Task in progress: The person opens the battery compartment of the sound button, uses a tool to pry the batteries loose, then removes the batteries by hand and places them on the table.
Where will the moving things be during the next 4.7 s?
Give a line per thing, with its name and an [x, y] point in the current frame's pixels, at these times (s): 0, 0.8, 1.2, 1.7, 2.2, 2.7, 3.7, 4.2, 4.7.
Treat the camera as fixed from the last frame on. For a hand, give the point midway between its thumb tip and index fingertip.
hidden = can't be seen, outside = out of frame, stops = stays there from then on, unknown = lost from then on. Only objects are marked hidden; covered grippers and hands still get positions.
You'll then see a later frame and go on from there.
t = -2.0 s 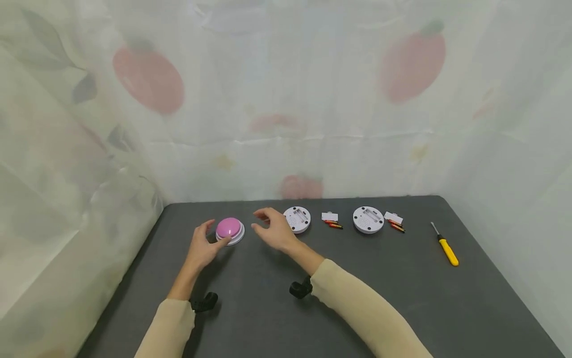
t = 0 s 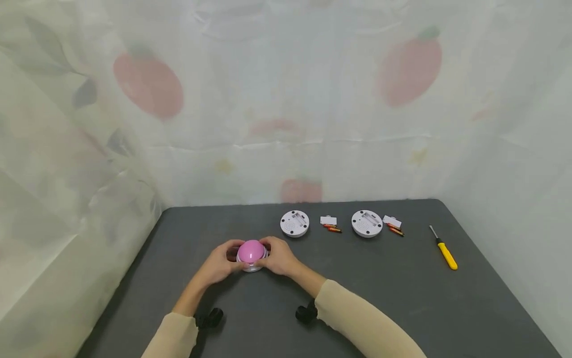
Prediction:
pink and white sound button: [252, 255] [282, 260] [301, 263] [318, 266] [315, 263] [314, 261] [315, 269] stops
left hand: [240, 255] [271, 260] [289, 264] [306, 269] [302, 264] [298, 261] [300, 261] [307, 274] [311, 273]
right hand: [249, 255] [281, 259] [301, 261] [319, 263] [319, 262] [316, 263] [317, 262] [317, 267] [321, 265]

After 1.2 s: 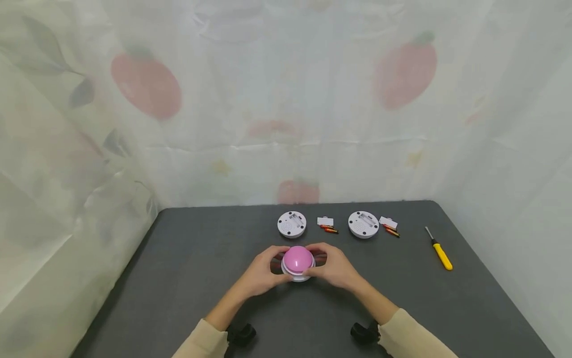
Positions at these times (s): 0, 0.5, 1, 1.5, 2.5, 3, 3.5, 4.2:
pink and white sound button: [299, 264] [315, 267] [312, 264] [311, 262] [312, 270] stops
left hand: [286, 265] [303, 270] [299, 265] [295, 261] [297, 262] [304, 275] [308, 274] [309, 273]
right hand: [298, 261] [316, 264] stops

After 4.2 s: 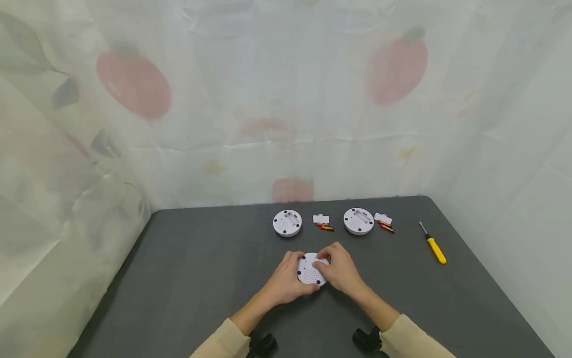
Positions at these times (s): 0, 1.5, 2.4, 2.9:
white battery cover: [316, 261] [315, 260] [327, 243] [326, 244]
right hand: [310, 263] [315, 260] [324, 241] [324, 243]

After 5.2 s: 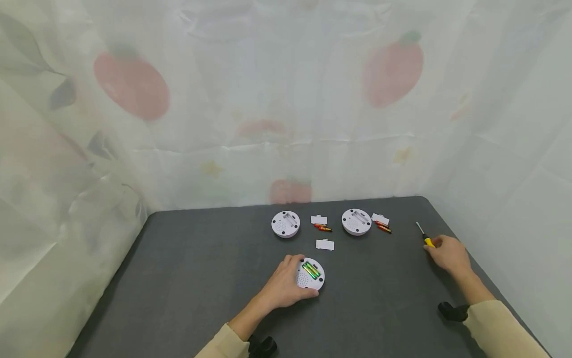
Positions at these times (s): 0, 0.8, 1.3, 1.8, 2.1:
yellow-handled screwdriver: [431, 245] [426, 238] [405, 230] [381, 230] [368, 238]
right hand: [427, 246] [423, 243] [403, 235] [379, 236] [365, 243]

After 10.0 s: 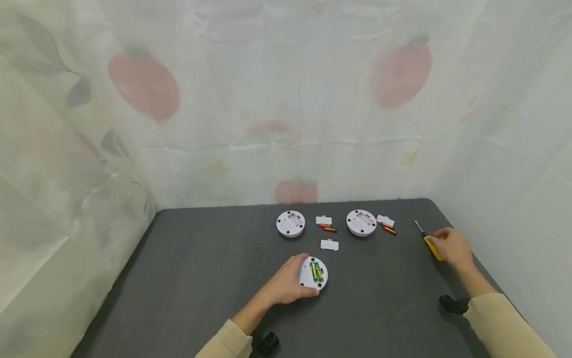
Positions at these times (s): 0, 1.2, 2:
right hand: [428, 239] [391, 221] [344, 246]

